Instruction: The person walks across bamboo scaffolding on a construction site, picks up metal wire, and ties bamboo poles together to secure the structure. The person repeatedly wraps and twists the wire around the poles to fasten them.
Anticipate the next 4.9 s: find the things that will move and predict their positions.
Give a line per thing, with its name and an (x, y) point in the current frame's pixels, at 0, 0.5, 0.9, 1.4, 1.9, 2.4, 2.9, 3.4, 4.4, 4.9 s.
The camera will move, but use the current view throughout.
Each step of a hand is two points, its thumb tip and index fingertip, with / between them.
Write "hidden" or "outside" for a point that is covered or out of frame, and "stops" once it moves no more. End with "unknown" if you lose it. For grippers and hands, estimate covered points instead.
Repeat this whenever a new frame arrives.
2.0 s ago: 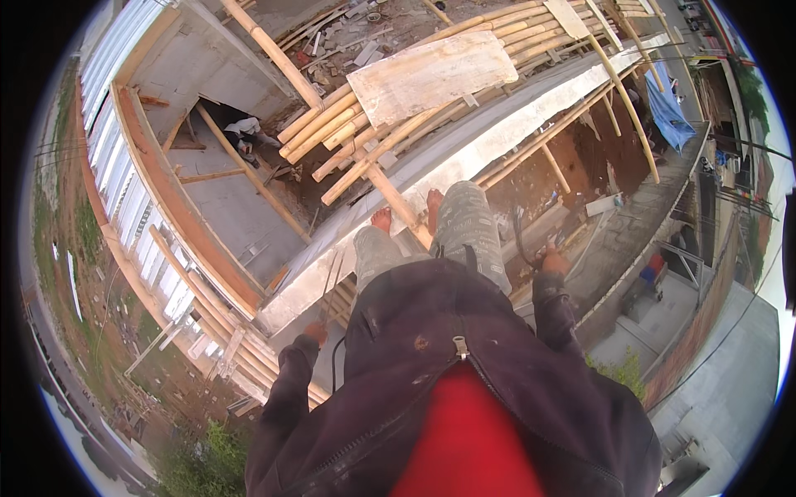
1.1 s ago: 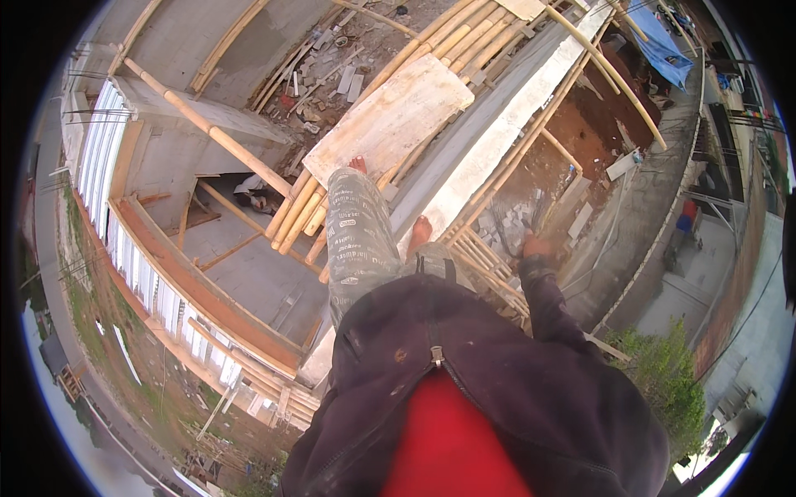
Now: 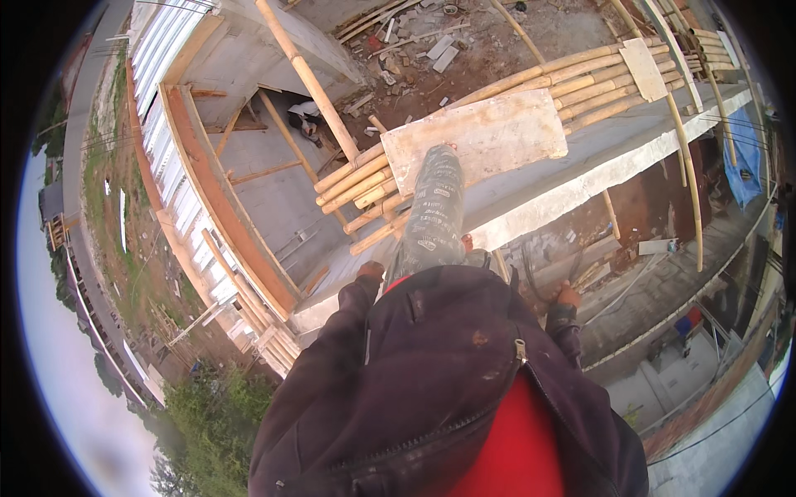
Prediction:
bundle of dark tie wire: (535, 286) (538, 245) (545, 283) (553, 272) (573, 234) (572, 216) (591, 230) (600, 250) (611, 245) (602, 225)
bunch of short wooden sticks: hidden hidden hidden (584, 274) (616, 244) (617, 231) (639, 263) (642, 294) (646, 262) (640, 251)
left hand: (381, 269)/(379, 268) (367, 224)/(369, 226) (376, 271)/(377, 271) (388, 204)/(390, 205) (395, 129)/(397, 129) (396, 113)/(396, 113) (394, 35)/(394, 37) outside (423, 166)/(423, 164) (451, 66)/(450, 64)
right hand: (565, 280)/(560, 285) (570, 245)/(566, 247) (571, 280)/(566, 284) (575, 275)/(572, 279) (604, 244)/(600, 250) (600, 229)/(597, 233) (621, 254)/(617, 257) (627, 280)/(620, 280) (632, 257)/(630, 261) (625, 243)/(623, 246)

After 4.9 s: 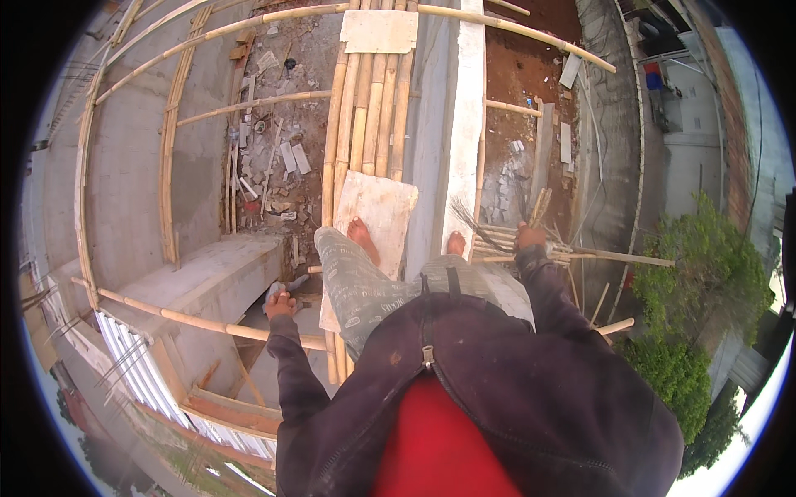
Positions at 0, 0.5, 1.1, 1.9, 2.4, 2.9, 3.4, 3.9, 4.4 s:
bundle of dark tie wire: (488, 239) (509, 231) (510, 208) (549, 244) (562, 228) (524, 146) (471, 128) (441, 104) (361, 130)
bunch of short wooden sticks: (539, 209) (534, 192) (559, 206) (591, 225) (595, 209) (535, 136) (467, 94) (415, 35) (376, 131)
left hand: (284, 293)/(283, 290) (384, 341)/(378, 338) (378, 319)/(380, 317) (375, 295)/(372, 291) (398, 259)/(397, 256) (552, 184)/(534, 175) (494, 163)/(485, 160) (439, 138)/(414, 141) (408, 286)/(411, 286)
right hand: (520, 222)/(520, 227) (531, 207)/(530, 212) (523, 183)/(527, 184) (576, 233)/(574, 238) (582, 218)/(580, 222) (531, 155)/(530, 158) (469, 122)/(471, 125) (421, 67)/(419, 72) (388, 124)/(383, 125)

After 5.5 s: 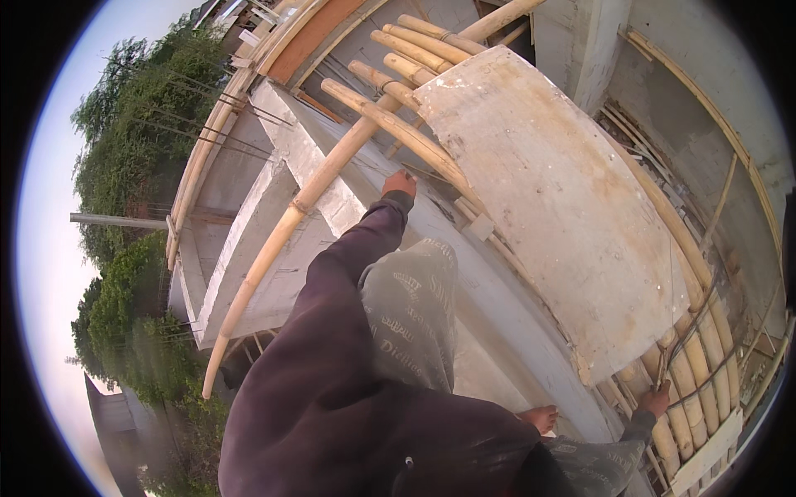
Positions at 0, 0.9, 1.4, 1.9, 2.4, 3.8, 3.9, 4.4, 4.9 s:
bundle of dark tie wire: (678, 360) (685, 342) (686, 360) (681, 357) (664, 349) (699, 479) (690, 487) hidden hidden
bunch of short wooden sticks: (660, 369) (660, 365) (663, 382) (664, 374) (655, 346) (683, 490) (684, 493) outside (660, 493)
left hand: (414, 178)/(406, 177) (369, 146)/(359, 130) (362, 155)/(352, 140) (341, 130)/(337, 116) (648, 344)/(639, 337) (697, 489)/(688, 486) (689, 496)/(680, 490) unknown
right hand: (655, 389)/(661, 386) (649, 382)/(654, 384) (653, 393)/(662, 397) (650, 386)/(665, 385) (640, 372)/(645, 369) (680, 495)/(679, 488) (683, 495)/(679, 488) outside (654, 496)/outside

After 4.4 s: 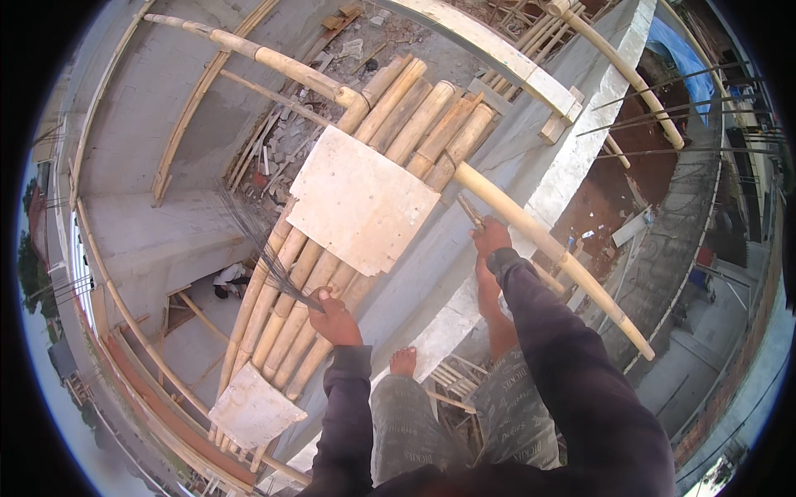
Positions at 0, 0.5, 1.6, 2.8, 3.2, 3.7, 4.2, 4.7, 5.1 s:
bundle of dark tie wire: (296, 293) (249, 250) (306, 238) (245, 316) (246, 355) (245, 334) (318, 200) (356, 71) (372, 125)
bunch of short wooden sticks: (471, 212) (482, 170) (490, 184) (653, 254) (762, 151) (724, 130) (724, 143) (728, 149) (740, 147)
left hand: (325, 293)/(331, 291) (268, 247)/(270, 244) (314, 238)/(311, 244) (248, 321)/(243, 327) (245, 386)/(229, 377) (248, 344)/(247, 350) (316, 224)/(320, 243) (346, 83)/(335, 105) (327, 65)/(320, 96)
right hand: (470, 232)/(483, 227) (481, 188)/(494, 177) (494, 209)/(504, 187) (644, 256)/(649, 254) (755, 144)/(744, 140) (726, 154)/(722, 160) (726, 165)/(724, 167) (726, 163)/(724, 167) (737, 162)/(735, 164)

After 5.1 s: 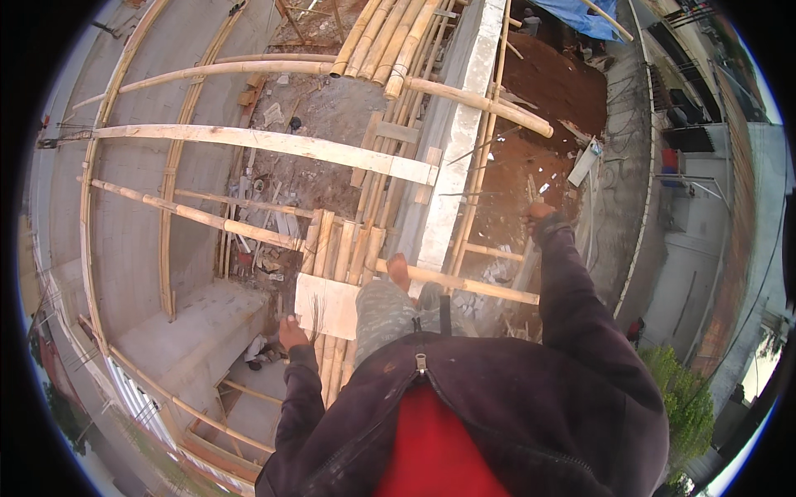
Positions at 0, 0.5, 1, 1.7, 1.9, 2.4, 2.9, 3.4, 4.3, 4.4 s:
bundle of dark tie wire: (311, 326) (301, 262) (322, 231) (352, 154) (376, 120) (497, 103) (500, 147) (504, 152) hidden hidden
bunch of short wooden sticks: (534, 193) (528, 193) (516, 195) hidden hidden hidden hidden hidden hidden hidden
left hand: (290, 317)/(292, 320) (302, 272)/(308, 275) (329, 243)/(335, 247) (352, 172)/(357, 178) (377, 133)/(381, 143) (503, 121)/(486, 116) (508, 161)/(502, 137) (494, 165)/(477, 165) (477, 131)/(468, 132) (490, 121)/(483, 123)
right hand: (527, 211)/(525, 214) (522, 212)/(519, 215) (511, 212)/(509, 215) (488, 227)/(485, 234) (500, 232)/(500, 236) (491, 228)/(489, 233) (460, 245)/(462, 246) (451, 232)/(452, 234) (467, 228)/(478, 231) (458, 235)/(466, 238)

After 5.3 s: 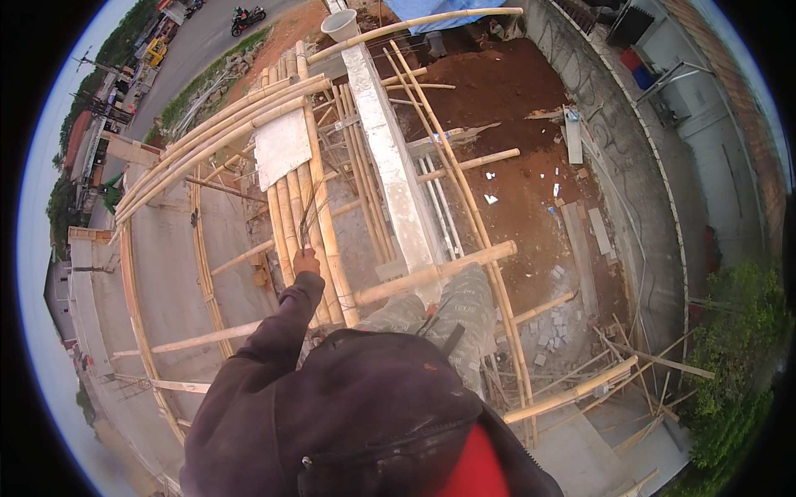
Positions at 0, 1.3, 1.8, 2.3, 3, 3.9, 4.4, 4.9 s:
bundle of dark tie wire: (303, 236) (303, 190) (292, 199) (282, 223) (341, 153) (301, 154) (309, 186) (319, 237)
bunch of short wooden sticks: hidden (331, 152) (298, 181) (280, 210) hidden (312, 153) (318, 189) (327, 241)
left hand: (308, 246)/(312, 253) (305, 188)/(315, 186) (297, 194)/(305, 189) (291, 219)/(297, 213) (353, 281)/(361, 296) (423, 320)/(430, 325) (412, 315)/(418, 320) (402, 301)/(404, 308)
right hand: (504, 414)/(508, 414) (335, 168)/(342, 169) (311, 197)/(310, 202) (299, 221)/(301, 224) (356, 152)/(359, 147) (321, 147)/(311, 147) (318, 174)/(312, 180) (325, 229)/(322, 232)

